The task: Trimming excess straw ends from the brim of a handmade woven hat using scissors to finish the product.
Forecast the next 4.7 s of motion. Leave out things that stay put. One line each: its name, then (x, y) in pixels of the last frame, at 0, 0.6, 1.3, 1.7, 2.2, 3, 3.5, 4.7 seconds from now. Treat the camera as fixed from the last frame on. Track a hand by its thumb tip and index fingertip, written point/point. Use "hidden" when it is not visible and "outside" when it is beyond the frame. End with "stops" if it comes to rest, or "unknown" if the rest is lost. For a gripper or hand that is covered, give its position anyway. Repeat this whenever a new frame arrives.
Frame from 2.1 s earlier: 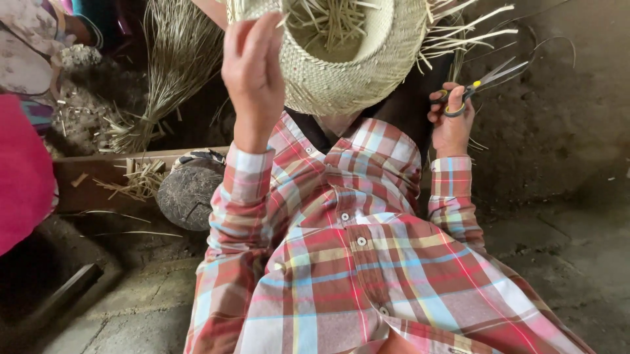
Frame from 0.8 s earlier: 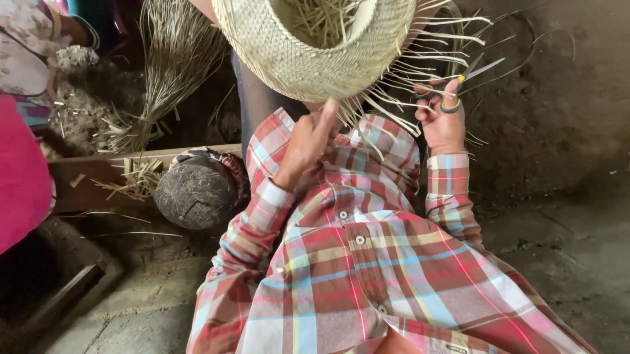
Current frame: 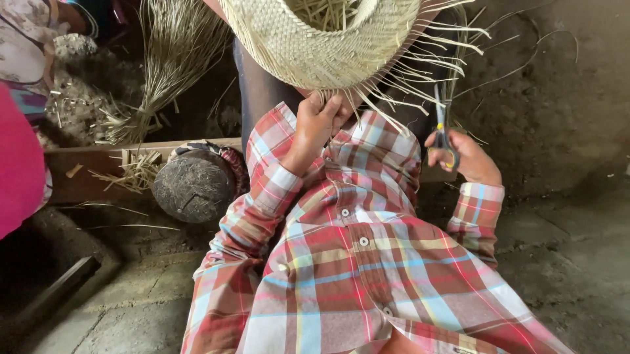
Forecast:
woven straw hat: (320, 33) (330, 29) (323, 29) (325, 32) (324, 36) (350, 24) (356, 23) (362, 27)
black and yellow scissors: (441, 127) (373, 135) (365, 144) (355, 135) (349, 126) (374, 109) (372, 102) (377, 112)
left hand: (336, 96)/(339, 105) (337, 80)/(347, 103) (299, 72)/(300, 99) (308, 80)/(309, 101) (296, 79)/(304, 100) (350, 71)/(358, 95) (352, 74)/(363, 89) (359, 79)/(367, 98)
right hand: (431, 152)/(431, 141) (392, 171)/(370, 156) (358, 171)/(355, 149) (352, 165)/(341, 138) (348, 154)/(349, 137) (404, 147)/(358, 135) (395, 140)/(366, 131) (405, 147)/(370, 141)

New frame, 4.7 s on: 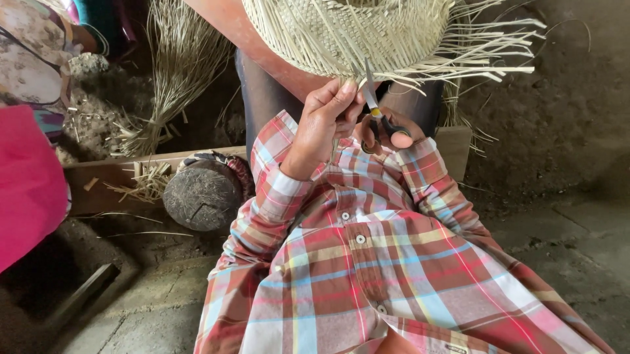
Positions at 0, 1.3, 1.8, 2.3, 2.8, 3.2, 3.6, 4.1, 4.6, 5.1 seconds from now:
black and yellow scissors: (375, 111) (375, 112) (375, 110) (371, 109) (375, 111) (375, 111) (377, 112) (380, 111) (379, 128) (377, 116)
left hand: (349, 82)/(360, 100) (336, 79)/(343, 99) (349, 94)/(349, 100) (353, 87)/(345, 117) (336, 78)/(343, 95) (332, 77)/(341, 94) (339, 82)/(347, 93) (342, 83)/(350, 92) (336, 77)/(344, 89) (348, 82)/(351, 97)
right hand: (405, 144)/(371, 141) (403, 146)/(368, 140) (400, 147)/(369, 138) (398, 148)/(368, 140) (402, 143)/(369, 139) (402, 145)/(367, 136) (411, 140)/(373, 146) (402, 142)/(380, 144) (417, 152)/(375, 160) (414, 143)/(374, 150)

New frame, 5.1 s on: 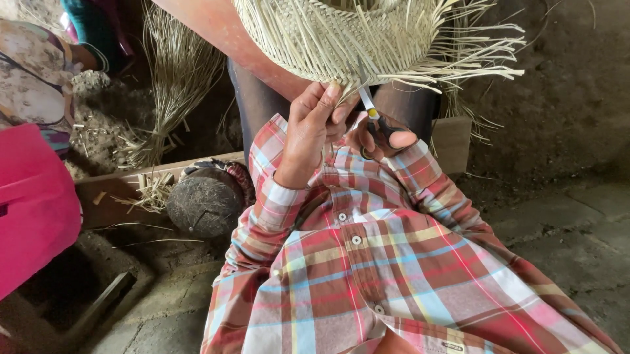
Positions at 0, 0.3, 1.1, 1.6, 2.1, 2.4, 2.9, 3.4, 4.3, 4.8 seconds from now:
black and yellow scissors: (372, 113) (372, 113) (381, 130) (378, 121) (376, 117) (380, 130) (378, 130) (375, 119) (380, 130) (374, 127)
left hand: (335, 83)/(339, 97) (333, 83)/(339, 96) (333, 80)/(337, 96) (340, 87)/(343, 102) (340, 85)/(342, 101) (337, 85)/(341, 99) (336, 88)/(343, 99) (344, 91)/(352, 102) (346, 90)/(347, 108) (348, 90)/(349, 109)
right hand: (410, 138)/(371, 147) (410, 138)/(374, 146) (420, 153)/(379, 162) (421, 144)/(374, 154) (409, 145)/(372, 150) (427, 153)/(383, 163) (420, 151)/(380, 160) (414, 139)/(375, 148) (419, 151)/(380, 160) (409, 158)/(370, 154)

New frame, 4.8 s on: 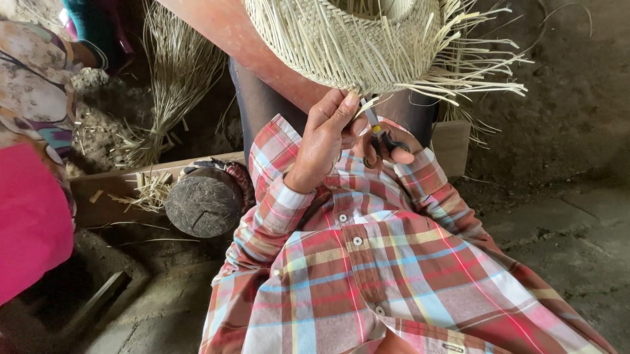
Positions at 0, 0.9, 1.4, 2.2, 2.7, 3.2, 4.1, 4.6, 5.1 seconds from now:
woven straw hat: (345, 37) (345, 36) (341, 35) (323, 27) (344, 0) (347, 6) outside (354, 13) (369, 13)
black and yellow scissors: (376, 129) (370, 120) (370, 130) (484, 86) (468, 86) (449, 86) (500, 55) (548, 49) (459, 82)
left hand: (353, 91)/(354, 111) (351, 92)/(355, 108) (338, 87)/(342, 106) (251, 71)/(254, 87) (320, 108)/(323, 125) outside outside (324, 129)/(323, 104) (261, 37)/(273, 38)
right hand: (410, 160)/(371, 156) (403, 153)/(370, 145) (402, 164)/(368, 159) (455, 92)/(459, 95) (438, 74)/(402, 67) (454, 65)/(418, 52) (514, 23)/(480, 25) (560, 34)/(539, 24) (446, 77)/(438, 65)

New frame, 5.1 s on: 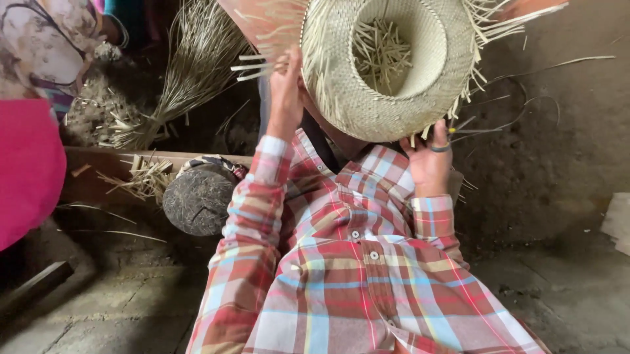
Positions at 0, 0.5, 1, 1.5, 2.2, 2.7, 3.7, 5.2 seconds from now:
woven straw hat: (389, 59) (363, 57) (374, 69) (378, 69) (386, 70) (383, 73) (383, 72) (388, 73)
black and yellow scissors: (449, 134) (476, 71) (399, 153) (383, 140) (379, 157) (369, 147) (368, 135) (372, 135)
left hand: (294, 52)/(300, 57) (292, 90)/(301, 88) (313, 94)/(322, 100) (316, 93)/(322, 94) (331, 81)/(342, 99) (324, 85)/(332, 103) (327, 88)/(335, 80) (331, 87)/(339, 85)
right hand: (440, 127)/(432, 117) (449, 73)/(459, 67) (379, 183)/(387, 148) (367, 169)/(371, 136) (380, 187)/(364, 172) (367, 181)/(355, 160) (377, 167)/(359, 161) (373, 172)/(372, 167)

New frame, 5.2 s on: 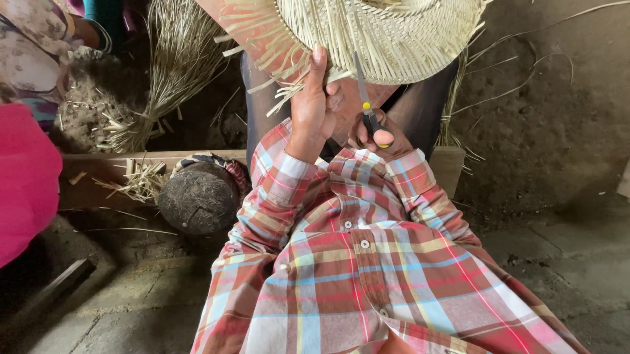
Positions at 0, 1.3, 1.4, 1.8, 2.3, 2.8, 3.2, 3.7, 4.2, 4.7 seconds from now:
black and yellow scissors: (366, 106) (367, 118) (366, 122) (367, 116) (368, 120) (372, 110) (372, 105) (373, 121) (375, 110) (376, 119)
left hand: (316, 55)/(326, 52) (319, 54)/(329, 51) (317, 53)/(331, 53) (323, 54)/(334, 50) (321, 53)/(336, 53) (334, 57)/(345, 65) (334, 58)/(350, 64) (339, 58)/(349, 66) (346, 62)/(355, 75) (343, 62)/(353, 71)
right hand: (369, 147)/(368, 141) (376, 152)/(363, 148) (381, 155)/(362, 153) (383, 152)/(363, 146) (385, 154)/(362, 145) (388, 147)/(366, 142) (372, 146)/(372, 141) (391, 156)/(368, 149) (395, 142)/(369, 141) (395, 152)/(371, 143)

